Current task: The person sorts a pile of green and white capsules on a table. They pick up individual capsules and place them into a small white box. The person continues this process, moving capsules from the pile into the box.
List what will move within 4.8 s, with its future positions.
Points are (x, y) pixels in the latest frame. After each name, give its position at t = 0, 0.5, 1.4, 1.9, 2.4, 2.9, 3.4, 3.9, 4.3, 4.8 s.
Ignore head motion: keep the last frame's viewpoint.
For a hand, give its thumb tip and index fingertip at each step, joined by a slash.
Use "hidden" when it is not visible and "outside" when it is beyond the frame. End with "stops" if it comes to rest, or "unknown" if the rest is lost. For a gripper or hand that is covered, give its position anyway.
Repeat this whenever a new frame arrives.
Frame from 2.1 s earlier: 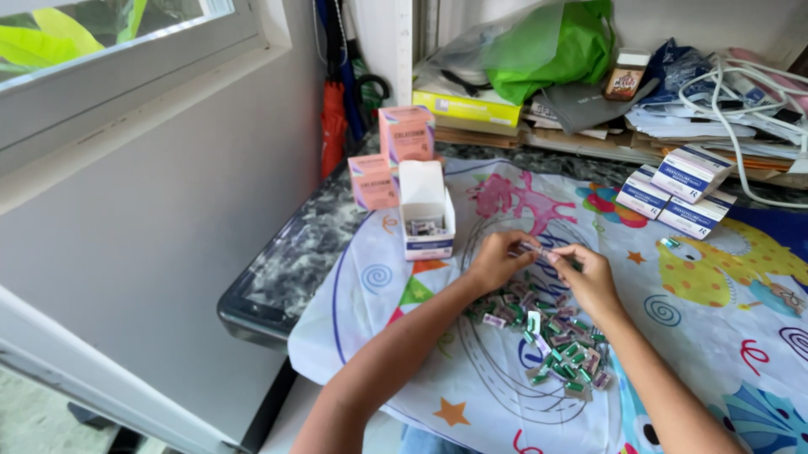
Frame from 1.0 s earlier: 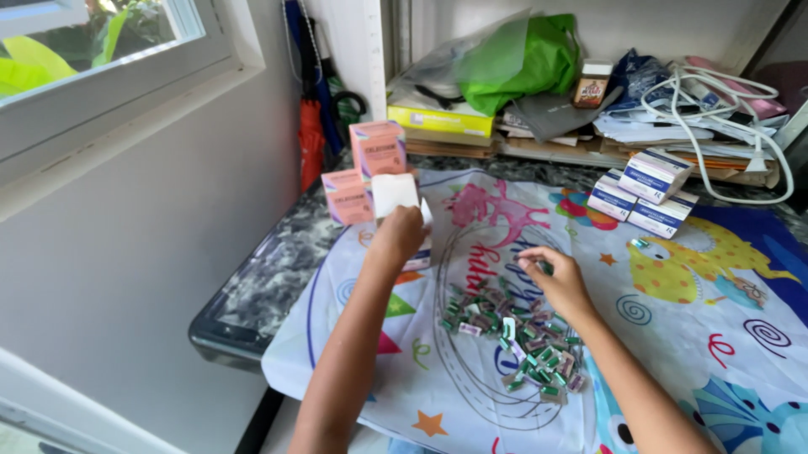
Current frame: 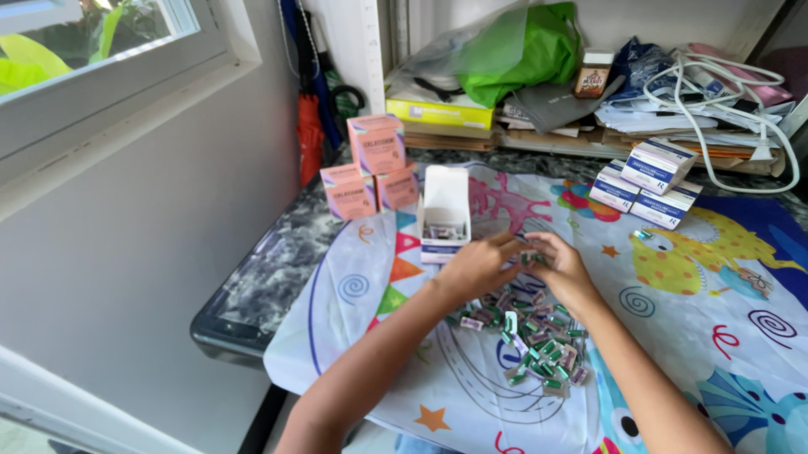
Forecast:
green capsule in foil packet: (529, 255) (520, 260) (519, 264) (520, 256) (522, 254) (521, 251) (523, 251) (502, 224) hidden hidden
left hand: (520, 268)/(527, 249) (523, 267)/(526, 250) (516, 261)/(516, 262) (513, 250)/(515, 254) (511, 245)/(516, 251) (511, 246)/(517, 249) (510, 250)/(515, 253) (502, 226)/(504, 217) (453, 220)/(446, 223) (530, 287)/(538, 264)
right hand: (529, 268)/(526, 238) (529, 265)/(533, 228) (533, 258)/(526, 255) (532, 257)/(521, 253) (538, 251)/(533, 257) (540, 245)/(534, 251) (531, 248)/(528, 254) (539, 243)/(529, 242) (543, 241)/(527, 247) (564, 231)/(518, 236)

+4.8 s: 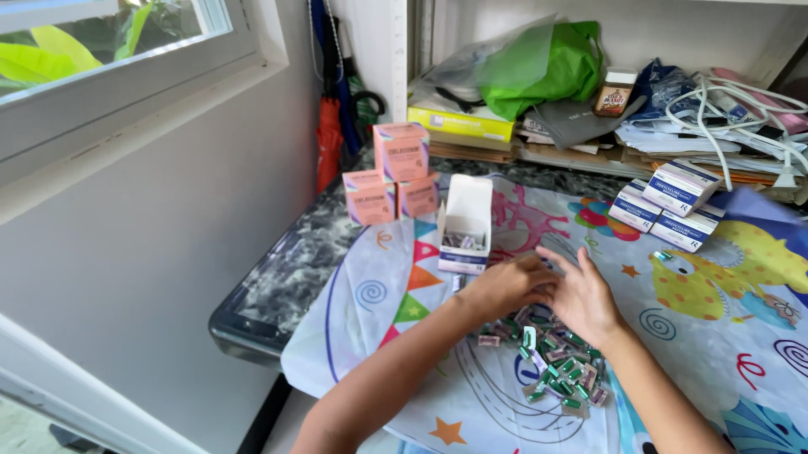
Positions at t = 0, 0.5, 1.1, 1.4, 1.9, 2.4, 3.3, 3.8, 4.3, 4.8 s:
handful of packaged green capsules: hidden hidden (521, 316) (522, 310) (520, 293) (517, 284) (495, 228) (472, 235) hidden hidden
left hand: (546, 302)/(554, 280) (484, 218)/(485, 201) (505, 310)/(505, 291) (504, 333)/(506, 304) (514, 308)/(515, 294) (525, 296)/(524, 292) (502, 243)/(505, 236) (462, 238)/(472, 217) (475, 243)/(475, 211) (485, 236)/(476, 211)
right hand: (582, 248)/(534, 251) (603, 246)/(572, 246) (569, 261)/(546, 259) (522, 342)/(513, 289) (529, 308)/(526, 293) (539, 295)/(532, 286) (544, 286)/(535, 280) (541, 289)/(532, 283) stops

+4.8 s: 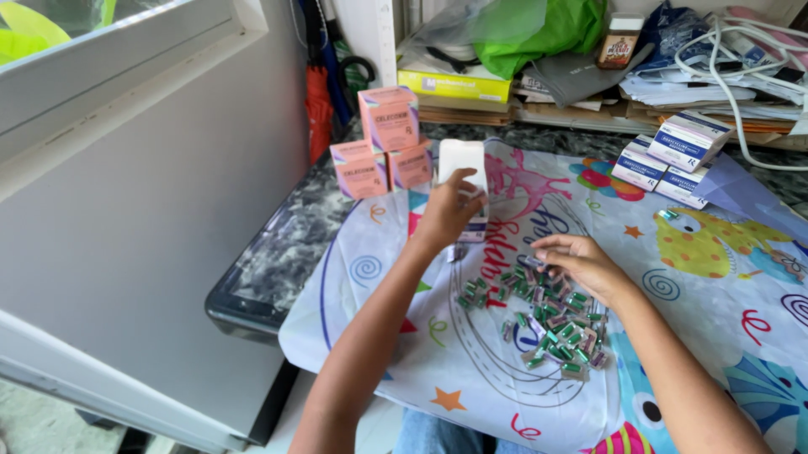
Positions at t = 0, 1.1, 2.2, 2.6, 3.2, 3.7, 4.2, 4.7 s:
open white medicine box: (463, 193) (463, 192) (476, 194) (481, 186) (472, 176) (472, 182) (449, 193) (449, 193)
left hand: (483, 199)/(473, 172) (463, 210)/(482, 171) (458, 256)/(454, 247) (479, 256)/(477, 239) (496, 209)/(498, 194) (494, 213)/(481, 209) (515, 241)/(518, 226) (499, 240)/(503, 240)
right hand: (542, 256)/(533, 249) (542, 256)/(533, 249) (540, 258)/(534, 248) (536, 261)/(529, 253) (532, 261)/(526, 252) (530, 267)/(524, 260) (531, 273)/(525, 264) (525, 274)/(521, 268)

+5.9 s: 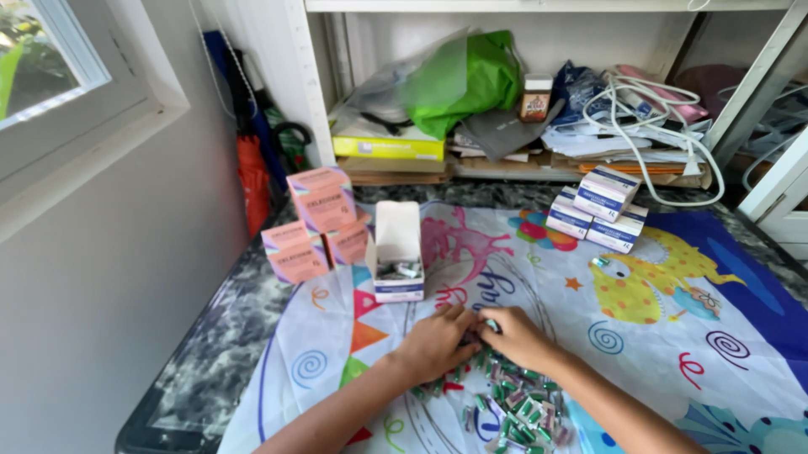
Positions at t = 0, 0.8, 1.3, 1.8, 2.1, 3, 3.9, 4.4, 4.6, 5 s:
small bunch of packaged green capsules: (489, 330) (474, 344) (481, 344) (451, 342) (443, 316) (446, 311) (454, 337) (457, 328) (445, 297) hidden
green capsule in foil packet: hidden hidden hidden hidden (495, 340) (497, 323) (491, 328) stops
left hand: (477, 349)/(474, 322) (463, 363)/(471, 334) (463, 347)/(471, 336) (455, 324)/(463, 325) (438, 302)/(455, 303) (445, 312)/(460, 302) (454, 325)/(457, 340) (457, 337)/(470, 304) (443, 308)/(454, 289) (389, 272)/(404, 231)
right hand: (479, 328)/(480, 329) (479, 376)/(473, 327) (480, 354)/(477, 334) (487, 337)/(479, 334) (493, 328)/(482, 327) (502, 318)/(486, 310) (501, 328)/(491, 323) stops

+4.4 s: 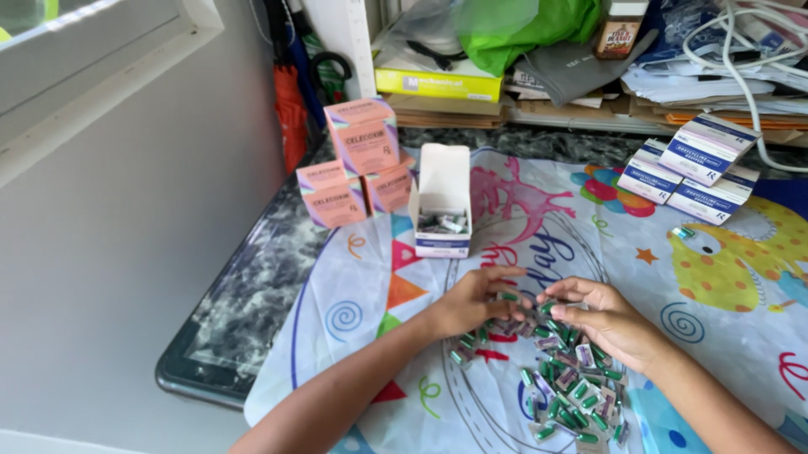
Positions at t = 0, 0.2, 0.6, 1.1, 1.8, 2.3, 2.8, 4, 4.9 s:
small bunch of packaged green capsules: (510, 300) (500, 265) hidden hidden hidden hidden hidden hidden hidden
green capsule in foil packet: (548, 305) (549, 304) (548, 302) (545, 300) (549, 305) (538, 307) (467, 226) hidden hidden
left hand: (510, 310)/(527, 275) (498, 277)/(512, 257) (440, 232)/(461, 188) (501, 270)/(518, 225) (536, 319)/(551, 299) (533, 315)/(546, 298) (461, 238)/(461, 230) (547, 349)/(560, 323) (518, 315)/(534, 300)
right hand: (557, 312)/(547, 297) (558, 308)/(549, 293) (557, 307)/(547, 293) (556, 299)/(547, 295) (556, 307)/(540, 295) (548, 312)/(546, 306) (560, 301)/(555, 284) (598, 268)/(540, 274) (598, 270)/(546, 268)

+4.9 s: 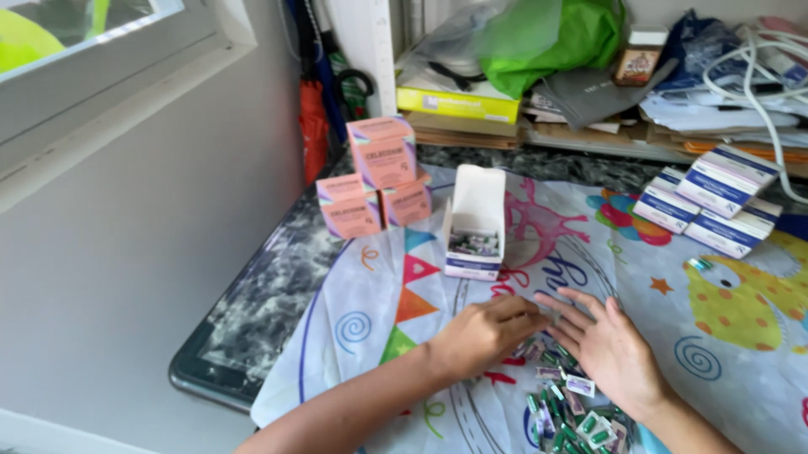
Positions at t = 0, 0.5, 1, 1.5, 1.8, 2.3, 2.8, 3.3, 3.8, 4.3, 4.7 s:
handful of packaged green capsules: hidden hidden (577, 383) (577, 383) (558, 397) (533, 364) (520, 360) (475, 257) (472, 232) (469, 248) (469, 248)
left hand: (529, 339)/(546, 325) (457, 254)/(474, 237) (512, 330)/(505, 283) (471, 388)/(495, 340) (513, 377)/(523, 350) (502, 317)/(504, 311) (455, 245)/(439, 208) (455, 253)/(446, 216) (442, 248)/(433, 223) (443, 246)/(435, 223) (465, 266)/(444, 234)
right hand: (613, 297)/(559, 293) (604, 301)/(550, 301) (623, 303)/(598, 297) (624, 448)/(586, 361) outside/(541, 347) (522, 381)/(512, 340) (511, 360)/(515, 348) (470, 229)/(472, 252) (461, 201)/(469, 211) (477, 191)/(478, 219) (607, 191)/(536, 241)

